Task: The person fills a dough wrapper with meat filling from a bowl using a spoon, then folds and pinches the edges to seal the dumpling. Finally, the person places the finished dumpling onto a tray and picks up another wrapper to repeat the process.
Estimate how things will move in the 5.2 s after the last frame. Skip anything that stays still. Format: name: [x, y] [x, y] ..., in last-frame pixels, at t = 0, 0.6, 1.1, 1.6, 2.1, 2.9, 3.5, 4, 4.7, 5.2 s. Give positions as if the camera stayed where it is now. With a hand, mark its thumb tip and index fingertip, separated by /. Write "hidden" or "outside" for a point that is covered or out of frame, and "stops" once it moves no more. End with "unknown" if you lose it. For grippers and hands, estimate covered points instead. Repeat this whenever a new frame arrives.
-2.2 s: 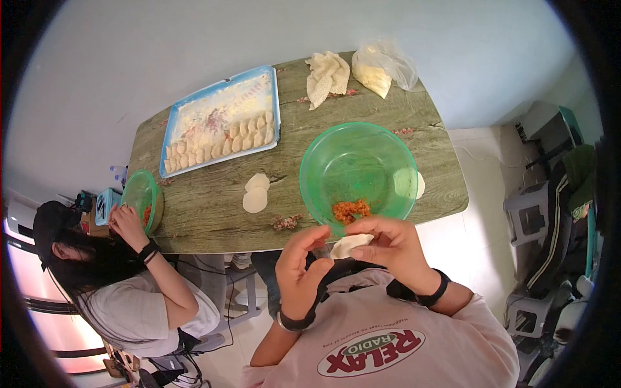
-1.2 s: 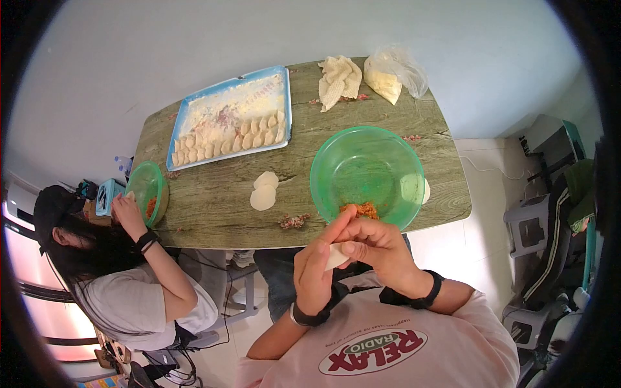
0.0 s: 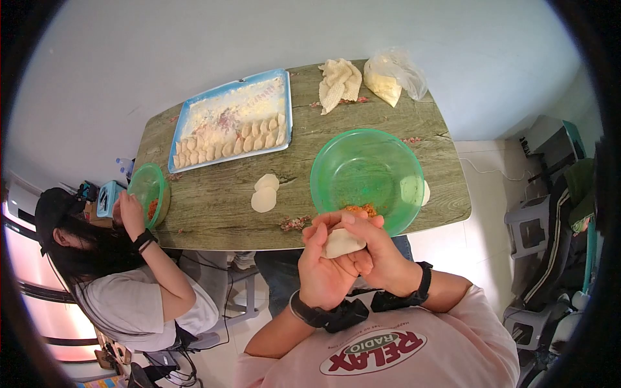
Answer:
folded dumpling: [343, 243] [346, 242] [349, 253] [343, 264] [326, 248] [346, 245] [344, 244] [342, 240] [335, 246] [334, 247]
left hand: [319, 225]/[351, 214] [329, 222]/[348, 205] [332, 228]/[364, 217] [360, 252]/[356, 236] [312, 236]/[341, 221] [338, 246]/[332, 238] [341, 254]/[329, 234] [338, 253]/[332, 229] [342, 257]/[333, 234] [342, 256]/[333, 237]
right hand: [345, 217]/[321, 222] [344, 217]/[325, 226] [342, 227]/[326, 240] [333, 238]/[323, 241] [341, 243]/[309, 227] [337, 260]/[335, 236] [340, 257]/[339, 235] [353, 241]/[346, 226] [349, 239]/[351, 235] [347, 243]/[348, 238]

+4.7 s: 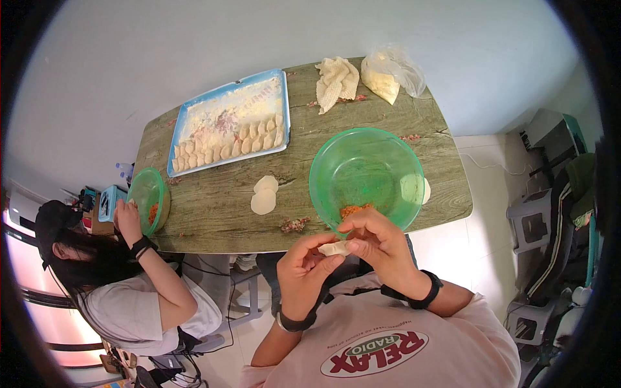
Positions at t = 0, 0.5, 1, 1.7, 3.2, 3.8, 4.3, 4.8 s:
folded dumpling: [335, 248] [333, 249] [334, 244] [342, 241] [312, 249] [338, 255] [339, 252] hidden
left hand: [342, 259]/[332, 237] [342, 258]/[333, 239] [335, 254]/[329, 236] [331, 251]/[327, 234] [291, 234]/[323, 226] [313, 233]/[353, 222] [350, 244]/[354, 221] [354, 227]/[349, 209]
right hand: [348, 242]/[350, 237] [347, 245]/[347, 240] [351, 239]/[347, 234] [347, 251]/[340, 231] [341, 253]/[342, 222] [333, 228]/[318, 236] [332, 222]/[319, 230] [375, 182]/[318, 192]

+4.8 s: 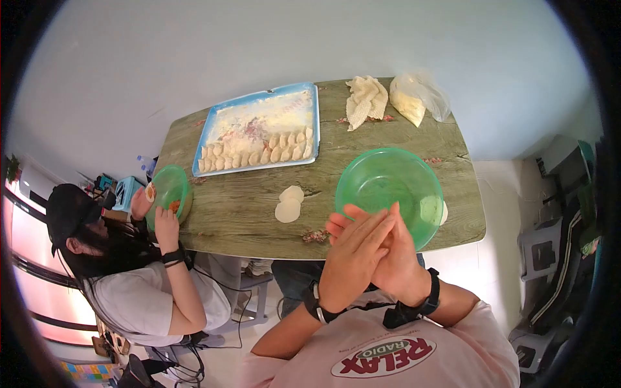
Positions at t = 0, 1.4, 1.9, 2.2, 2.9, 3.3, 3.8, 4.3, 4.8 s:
round dough wrapper: [434, 210] [434, 210] [434, 210] [434, 210] [434, 210] [434, 210] [434, 210] [439, 212] [460, 202]
left hand: [379, 241]/[376, 224] [261, 136]/[258, 134] [265, 138]/[259, 135] [273, 118]/[268, 112] [296, 230]/[302, 218] [299, 252]/[303, 241] [316, 259]/[321, 250] [334, 259]/[339, 249] [338, 253]/[343, 243]
right hand: [401, 201]/[348, 206] [467, 214]/[473, 206] [467, 213]/[470, 206] [462, 210]/[465, 203] [448, 212]/[447, 203] [444, 211]/[447, 197] [439, 214]/[443, 208] [441, 214]/[444, 210] [467, 197]/[468, 193]

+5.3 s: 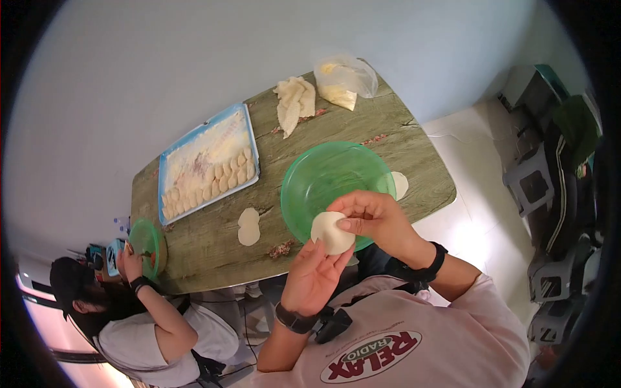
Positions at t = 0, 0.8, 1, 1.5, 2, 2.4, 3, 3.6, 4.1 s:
round dough wrapper: [332, 233] [308, 253] [310, 251] [312, 252] [315, 252] [316, 252] [315, 253] [316, 252] [320, 250]
metal spoon: [350, 238] [355, 224] [366, 208] [362, 217] [361, 219] [365, 216] [362, 225] [364, 218] [370, 209]
left hand: [317, 245]/[330, 222] [295, 253]/[303, 239] [298, 253]/[305, 240] [300, 253]/[307, 240] [302, 254]/[310, 241] [303, 254]/[310, 241] [303, 254]/[311, 241] [304, 254]/[311, 241] [305, 248]/[319, 236]
right hand: [343, 222]/[335, 210] [355, 232]/[355, 227] [366, 208]/[368, 206] [364, 211]/[366, 211] [359, 213]/[362, 217] [366, 204]/[364, 213] [366, 219]/[366, 222] [366, 196]/[367, 212] [394, 186]/[385, 202]

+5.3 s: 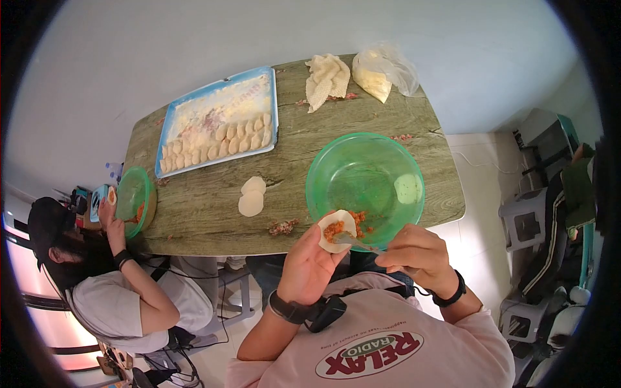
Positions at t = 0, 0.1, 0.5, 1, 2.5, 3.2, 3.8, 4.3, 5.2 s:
round dough wrapper: [337, 231] [338, 231] [336, 233] [327, 242] [331, 248] [350, 265] [347, 263] [341, 273] [333, 249]
metal spoon: [367, 246] [366, 247] [371, 235] [397, 211] [380, 216] [379, 221] [373, 236] [365, 272] [358, 263]
large green plastic bowl: [365, 192] [365, 192] [365, 192] [365, 192] [347, 185] [343, 189] stops
left hand: [314, 226]/[337, 215] [315, 226]/[337, 215] [314, 227]/[335, 216] [309, 237]/[328, 227] [312, 242]/[332, 233] [338, 257]/[353, 252] [333, 253]/[351, 249] [325, 261]/[347, 257] [300, 237]/[332, 229]
right hand: [383, 270]/[380, 260] [385, 267]/[380, 259] [390, 255]/[388, 245] [432, 197]/[417, 202] [400, 197]/[394, 208] [400, 203]/[393, 213] [399, 216]/[389, 227] [381, 284]/[376, 275] [380, 285]/[374, 273]

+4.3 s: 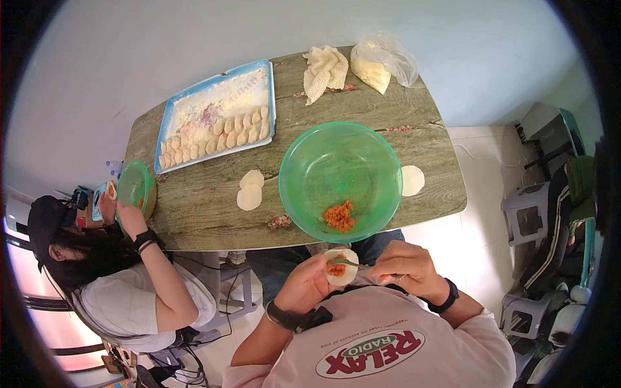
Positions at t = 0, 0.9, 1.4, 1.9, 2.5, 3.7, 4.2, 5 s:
round dough wrapper: [340, 267] [331, 242] [332, 241] [324, 237] [310, 235] [307, 236] [286, 249] [286, 247]
metal spoon: [363, 266] [355, 257] [365, 249] [370, 228] [350, 231] [335, 196] [330, 212] [337, 211]
left hand: [323, 255]/[346, 251] [297, 231]/[330, 222] [303, 231]/[333, 221] [298, 231]/[324, 218] [286, 231]/[309, 217] [309, 251]/[303, 222] [285, 261]/[285, 234] [284, 258]/[285, 234]
right hand: [380, 279]/[374, 269] [378, 279]/[371, 267] [393, 254]/[385, 249] [405, 232]/[394, 228] [358, 254]/[352, 236] [370, 221]/[363, 206] [339, 202]/[334, 202] [345, 207]/[345, 199]

